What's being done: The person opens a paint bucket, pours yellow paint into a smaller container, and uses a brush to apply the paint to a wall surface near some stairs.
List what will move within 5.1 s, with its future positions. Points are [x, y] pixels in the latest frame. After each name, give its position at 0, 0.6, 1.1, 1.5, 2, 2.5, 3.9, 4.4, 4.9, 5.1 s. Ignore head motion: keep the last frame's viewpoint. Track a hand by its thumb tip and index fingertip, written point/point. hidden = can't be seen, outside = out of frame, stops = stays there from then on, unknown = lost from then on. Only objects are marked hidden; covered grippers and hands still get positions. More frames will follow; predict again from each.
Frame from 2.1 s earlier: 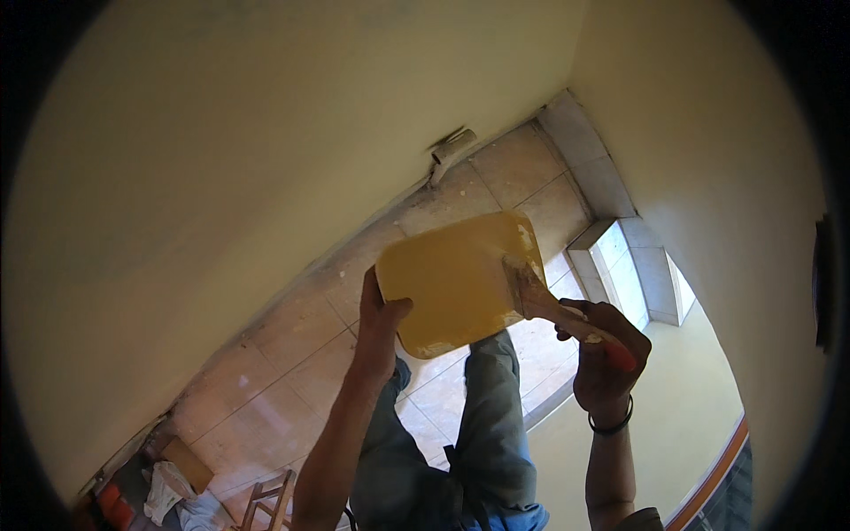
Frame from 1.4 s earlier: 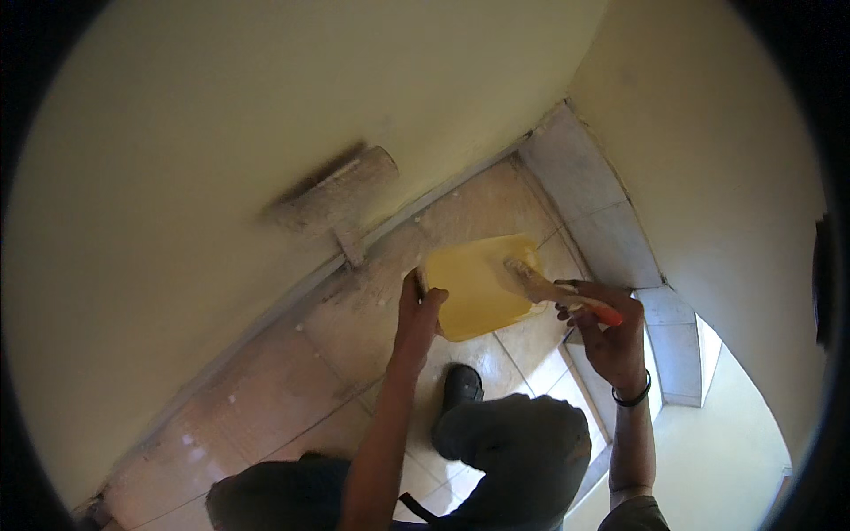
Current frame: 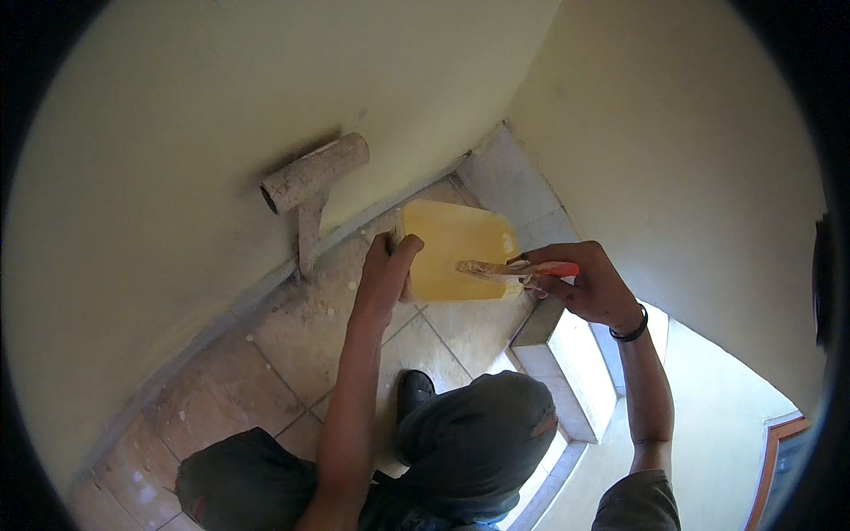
yellow plastic paint container: [458, 251] [451, 252] [462, 263] [446, 258] [396, 252] [345, 311] [355, 342] [357, 337] [357, 340] [361, 334]
paintbrush with orange-tipped handle: [511, 269] [516, 290] [516, 234] [544, 240] [496, 174] [443, 176] [488, 131] [471, 170] [424, 188] [479, 145]
left hand: [413, 239]/[407, 243] [414, 236]/[405, 243] [426, 249]/[409, 248] [409, 250]/[393, 247] [359, 259]/[349, 249] [315, 328]/[304, 311] [329, 351]/[313, 336] [331, 347]/[319, 333] [328, 349]/[317, 333] [332, 343]/[324, 328]
right hand: [534, 287]/[524, 263] [549, 307]/[539, 286] [540, 241]/[529, 223] [589, 233]/[571, 233] [533, 193]/[512, 187] [472, 198]/[454, 193] [519, 145]/[499, 141] [501, 194]/[484, 186] [447, 195]/[432, 196] [514, 166]/[491, 162]

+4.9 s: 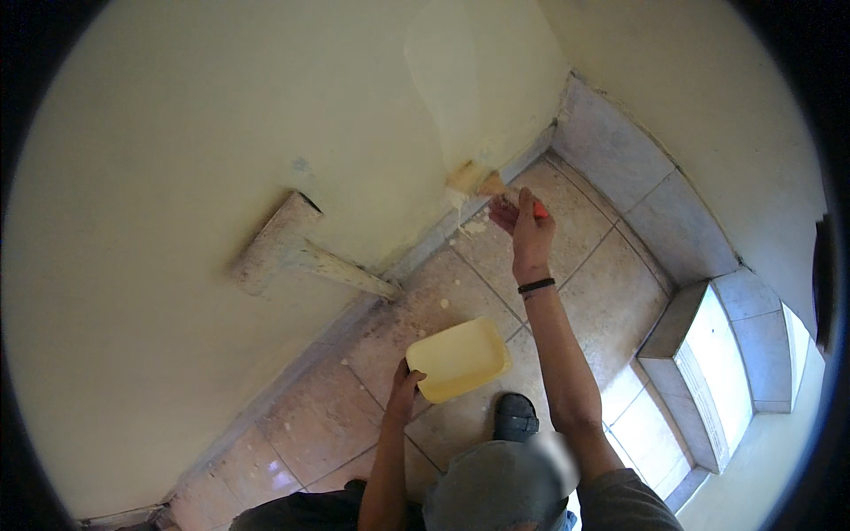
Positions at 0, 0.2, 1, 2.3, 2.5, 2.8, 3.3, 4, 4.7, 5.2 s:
yellow plastic paint container: [458, 360] [462, 354] [479, 292] [460, 273] [452, 277] [473, 277] [524, 299] [517, 299] [502, 291] [508, 292]
paintbrush with orange-tipped handle: [495, 187] [518, 122] [508, 308] [498, 288] [532, 251] [531, 239] [589, 303] [572, 316] [575, 287] [545, 274]
left hand: [422, 373]/[419, 353] [425, 368]/[424, 349] [436, 296]/[434, 273] [419, 287]/[412, 262] [424, 290]/[404, 263] [462, 298]/[423, 264] [501, 316]/[470, 284] [488, 317]/[458, 289] [475, 313]/[442, 287] [492, 323]/[465, 283]
right hand: [523, 190]/[509, 193] [574, 137]/[546, 140] [530, 345]/[522, 314] [537, 325]/[527, 292] [588, 258]/[567, 246] [592, 252]/[568, 251] [639, 321]/[618, 313] [605, 343]/[602, 323] [620, 314]/[608, 295] [591, 290]/[567, 286]

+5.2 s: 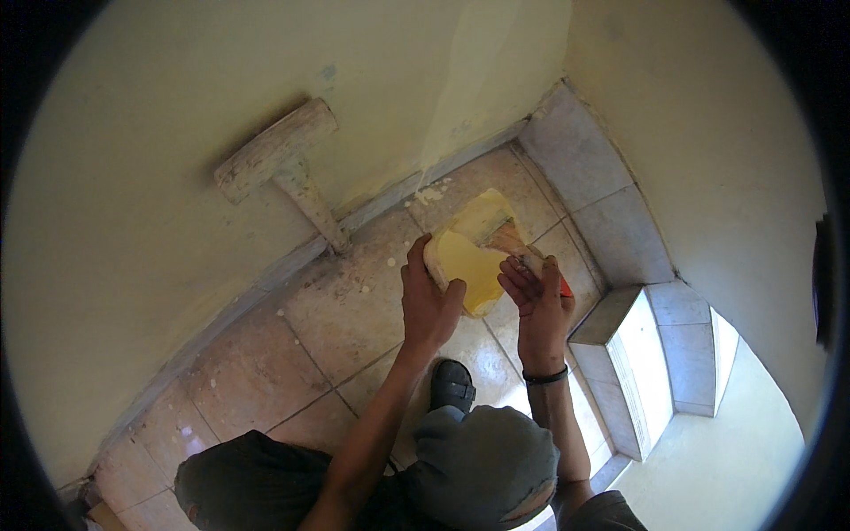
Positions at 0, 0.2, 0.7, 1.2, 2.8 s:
yellow plastic paint container: [474, 252] [480, 252] [457, 245] [398, 289] [379, 323]
paintbrush with orange-tipped handle: [511, 242] [512, 236] [514, 252] [464, 182] hidden
left hand: [450, 282]/[426, 240] [455, 283]/[435, 239] [427, 271]/[398, 242] [366, 310]/[345, 293] [312, 286]/[301, 285]
right hand: [554, 261]/[529, 257] [557, 258]/[530, 253] [560, 267]/[536, 266] [495, 191]/[478, 194] outside

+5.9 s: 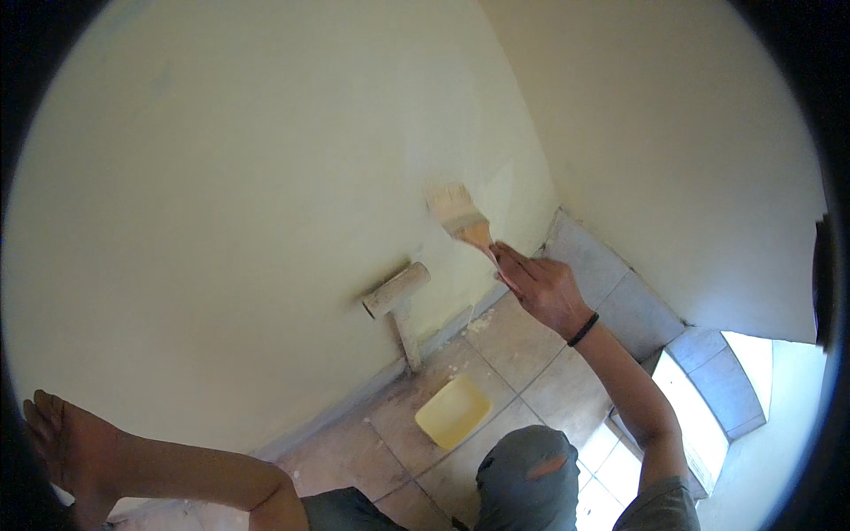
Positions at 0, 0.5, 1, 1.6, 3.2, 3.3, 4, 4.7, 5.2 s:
paintbrush with orange-tipped handle: [478, 235] [509, 174] [495, 284] [507, 243] [498, 307] [505, 299] [497, 304] [509, 253] [508, 265]
right hand: [502, 276]/[498, 253] [540, 221]/[535, 193] [517, 306]/[512, 290] [526, 280]/[524, 261] [519, 310]/[511, 311] [525, 302]/[518, 304] [519, 299]/[511, 307] [537, 279]/[520, 280] [537, 272]/[523, 276]

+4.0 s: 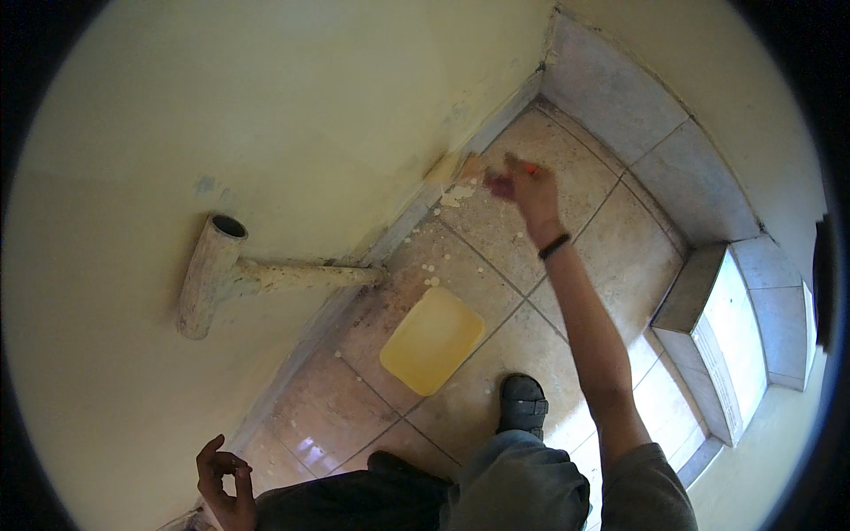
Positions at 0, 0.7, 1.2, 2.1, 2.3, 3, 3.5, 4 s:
paintbrush with orange-tipped handle: [474, 167] [438, 99] [461, 113] hidden [469, 86] [355, 143] outside [387, 77]
left hand: [240, 462]/[220, 437] [243, 471]/[222, 446] [258, 474]/[232, 446] [273, 469]/[234, 442] [273, 469]/[233, 443] [302, 497]/[254, 470] [283, 509]/[238, 479] [276, 501]/[233, 468]
right hand: [508, 156]/[500, 169] [514, 150]/[479, 149] [523, 122]/[498, 128] unknown

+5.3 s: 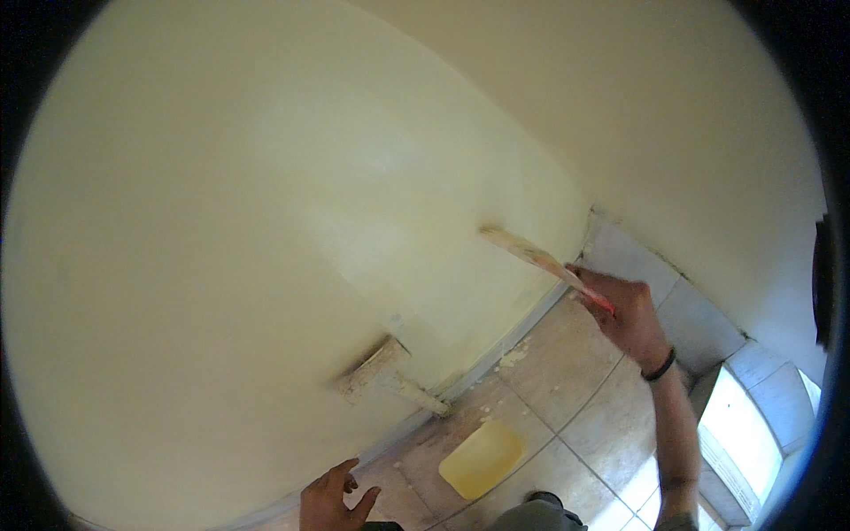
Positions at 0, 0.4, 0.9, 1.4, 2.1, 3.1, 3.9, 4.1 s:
paintbrush with orange-tipped handle: [547, 263] [486, 162] [546, 226] [555, 319] [566, 398] [493, 443] [495, 449] [498, 450]
left hand: [380, 491]/[358, 464] [371, 505]/[349, 475] [365, 499]/[348, 470] [340, 505]/[329, 473] [358, 530]/[330, 498] [350, 530]/[323, 498] stops
right hand: [579, 298]/[576, 272] [541, 244]/[530, 207] [589, 265]/[576, 246] [579, 343]/[575, 326] [604, 386]/[587, 396] [495, 434]/[506, 435] [497, 447]/[506, 445] [503, 448]/[512, 447]

